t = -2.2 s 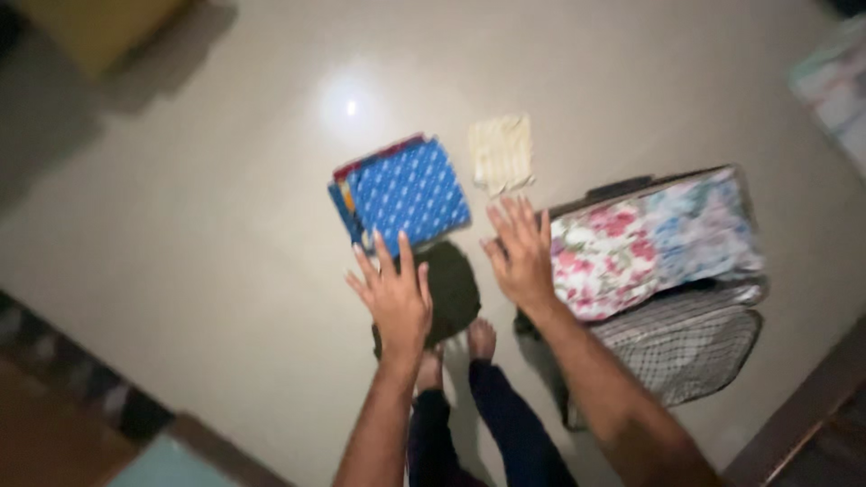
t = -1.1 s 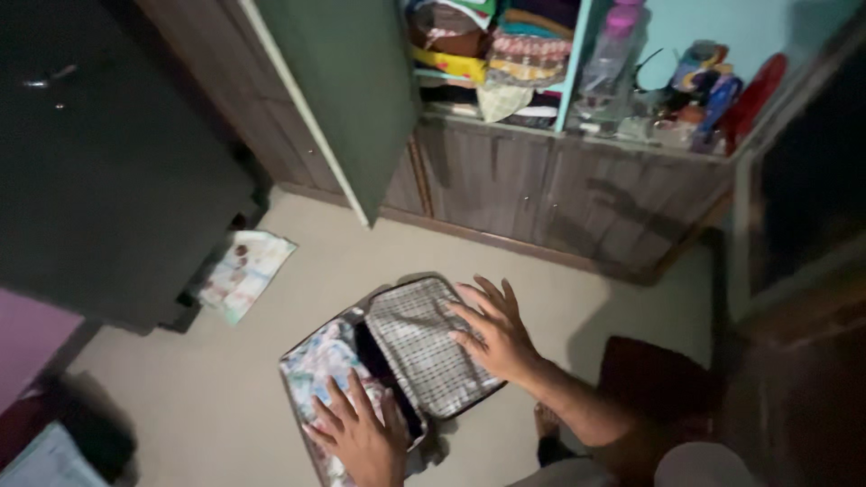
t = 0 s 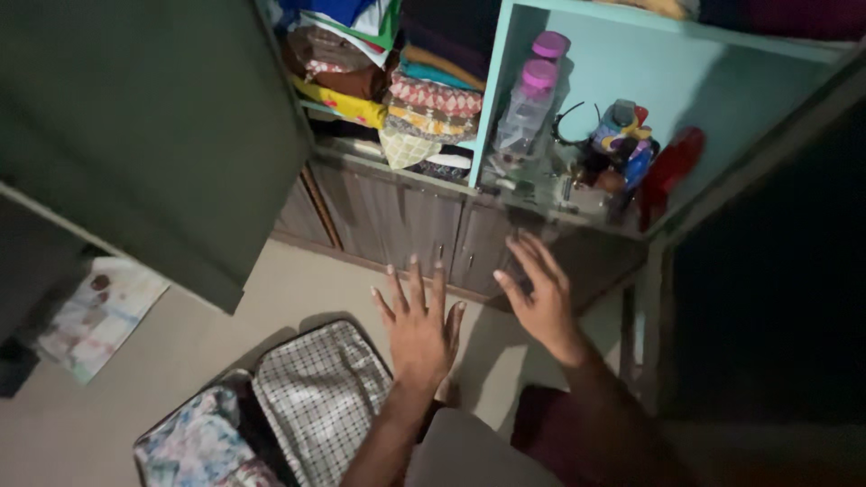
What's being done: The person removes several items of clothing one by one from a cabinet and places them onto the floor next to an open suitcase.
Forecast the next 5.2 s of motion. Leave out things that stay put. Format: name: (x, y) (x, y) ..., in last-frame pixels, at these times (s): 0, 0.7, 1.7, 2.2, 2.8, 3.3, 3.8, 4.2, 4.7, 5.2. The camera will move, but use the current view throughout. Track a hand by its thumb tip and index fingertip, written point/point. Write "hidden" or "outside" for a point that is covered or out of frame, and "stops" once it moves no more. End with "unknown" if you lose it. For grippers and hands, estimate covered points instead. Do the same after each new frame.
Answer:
black folded garment: hidden outside outside outside (475, 4) stops
left hand: (460, 304)/(437, 265) (397, 112)/(382, 76) (416, 35)/(417, 30) outside (411, 34)/(403, 38) (404, 0)/outside (415, 78)/(403, 70) (393, 70)/(395, 72) (414, 114)/(419, 124) (412, 145)/(410, 135)
right hand: (499, 271)/(512, 238) (435, 30)/outside outside outside (441, 61)/outside (450, 47)/outside (420, 105)/(419, 60) (443, 82)/(438, 45) (429, 132)/(429, 85) (431, 129)/(425, 85)

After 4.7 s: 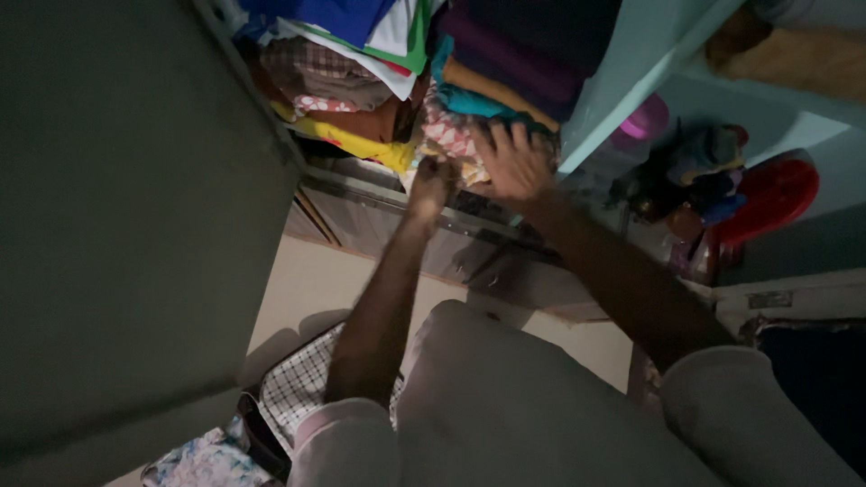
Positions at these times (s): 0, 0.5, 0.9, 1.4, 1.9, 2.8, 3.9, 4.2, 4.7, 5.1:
left hand: (446, 153)/(452, 162) (443, 193)/(438, 173) (427, 193)/(418, 172) (385, 219)/(377, 203) (360, 216)/(350, 198) (370, 230)/(361, 211) (368, 43)/(369, 5) outside outside outside
right hand: (472, 195)/(475, 128) (475, 191)/(472, 131) (425, 172)/(427, 118) (354, 114)/(315, 76) (355, 52)/(320, 40) (369, 97)/(357, 94) (463, 66)/(463, 56) (468, 100)/(466, 83) (482, 86)/(478, 64) (458, 68)/(456, 48)

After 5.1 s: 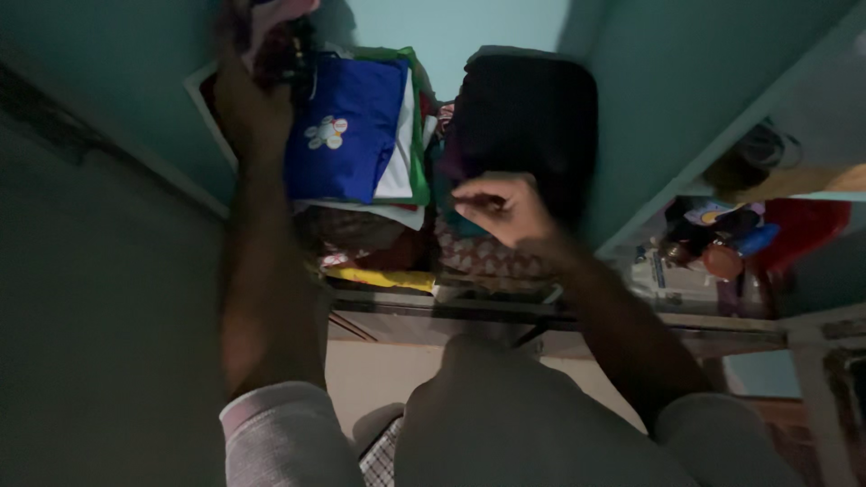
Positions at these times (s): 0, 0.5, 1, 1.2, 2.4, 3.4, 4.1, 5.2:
bundle of pink, navy and maroon clothes: (275, 30) (263, 49) (272, 63) (282, 65) (296, 66) (299, 48) (461, 43) (523, 70)
blue shirt with flower logo: (344, 131) (344, 131) (344, 131) (344, 131) (344, 131) (344, 131) (344, 131) (312, 119)
left hand: (286, 65)/(224, 18) (273, 70)/(211, 31) (274, 82)/(218, 35) (280, 83)/(237, 39) (289, 103)/(236, 38) (286, 96)/(228, 20) unknown
right hand: (461, 213)/(455, 197) (425, 193)/(424, 166) (399, 175)/(400, 167) (400, 163)/(404, 166) (390, 128)/(386, 138) (336, 110)/(346, 107) (543, 29)/(536, 2) (400, 99)/(399, 87)

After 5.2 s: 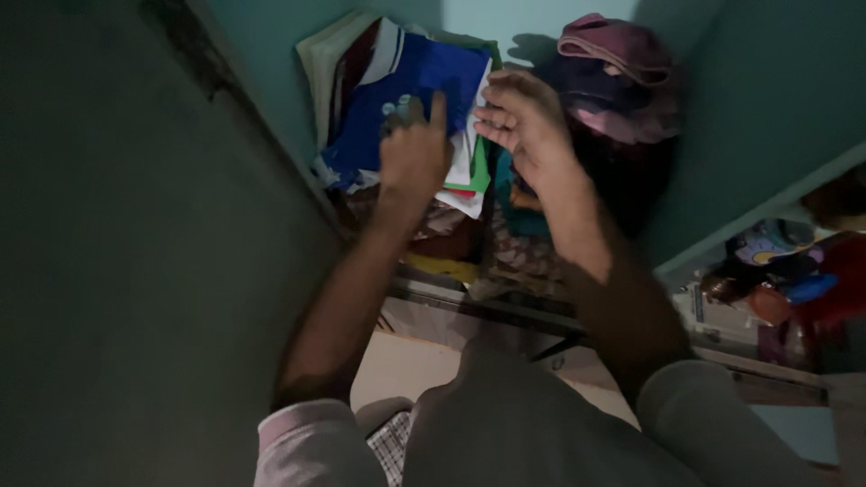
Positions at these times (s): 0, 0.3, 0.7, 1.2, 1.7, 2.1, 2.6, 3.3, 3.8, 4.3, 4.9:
cream lattice-patterned cloth: hidden hidden hidden hidden hidden hidden hidden (495, 294) (495, 294) (492, 281) (515, 310)
blue shirt with flower logo: (399, 101) (422, 74) (440, 69) (430, 119) (430, 119) (430, 119) (430, 119) hidden hidden hidden hidden
left hand: (440, 145)/(432, 96) (413, 112)/(403, 92) (417, 112)/(409, 74) (461, 141)/(437, 92) (722, 177)/(725, 153) outside (798, 251)/outside (506, 347)/(496, 324) (513, 404)/(499, 380) (480, 463)/(465, 436) (489, 444)/(473, 416)
right hand: (493, 92)/(492, 81) (503, 109)/(498, 96) (485, 110)/(462, 111) (507, 169)/(504, 133) outside outside outside (638, 358)/(628, 340) (536, 350)/(522, 305) (523, 294)/(502, 256) (535, 337)/(526, 326)

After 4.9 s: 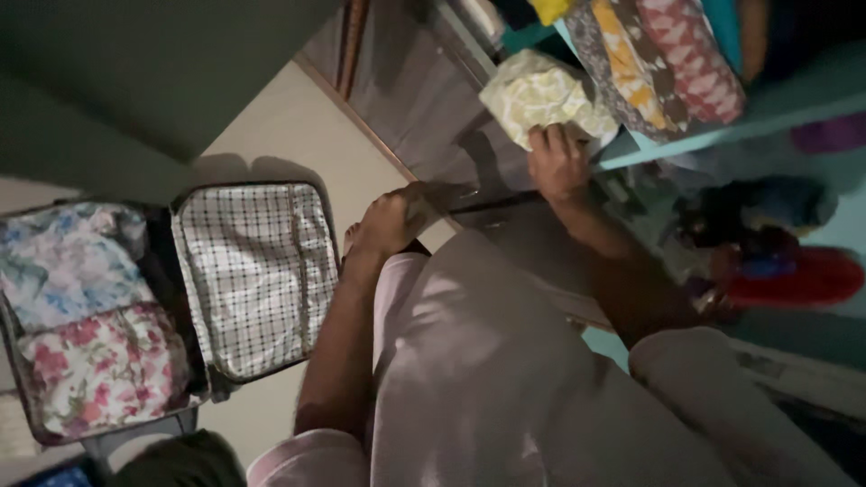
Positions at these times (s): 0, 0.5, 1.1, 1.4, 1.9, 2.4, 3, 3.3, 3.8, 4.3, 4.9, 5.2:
peach folded garment: hidden hidden hidden hidden hidden hidden hidden hidden outside outside (464, 58) (456, 61)
cream lattice-patterned cloth: (544, 100) (566, 187) (659, 233) (675, 242) (696, 239) (693, 250) stops
left hand: (424, 216)/(422, 181) (491, 203)/(483, 146) (506, 230)/(514, 196) (496, 239)/(502, 211) (497, 241)/(502, 214) (491, 193)/(495, 159) (420, 146)/(415, 115) (410, 141)/(406, 108) (419, 125)/(419, 95) (432, 15)/(456, 13) (425, 23)/(465, 24) (400, 38)/(447, 35)
right hand: (535, 148)/(539, 128) (561, 230)/(562, 221) (654, 270)/(659, 261) (671, 287)/(680, 264) (703, 278)/(706, 253) (629, 236)/(644, 219) (497, 32)/(500, 11) outside (530, 6)/(520, 14) (507, 59)/(519, 26) (498, 128)/(493, 127) (505, 86)/(499, 80)

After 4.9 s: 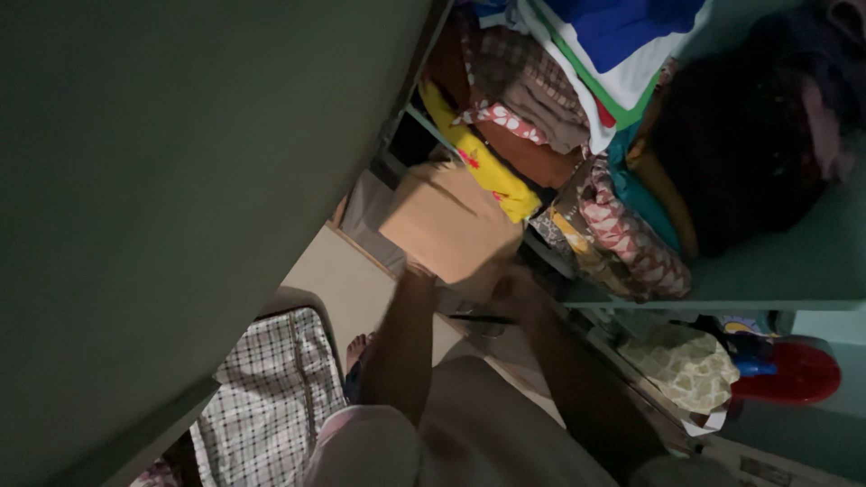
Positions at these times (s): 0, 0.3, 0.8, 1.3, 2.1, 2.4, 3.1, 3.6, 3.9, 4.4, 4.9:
peach folded garment: (451, 225) (445, 233) (441, 330) (423, 472) outside outside outside outside outside outside outside
left hand: (415, 205)/(448, 197) (395, 226)/(434, 213) (374, 339)/(390, 308) outside outside outside outside outside outside outside outside
right hand: (488, 277)/(484, 276) (490, 250)/(483, 239) (493, 350)/(478, 316) (485, 460)/(443, 429) outside outside outside outside outside outside outside

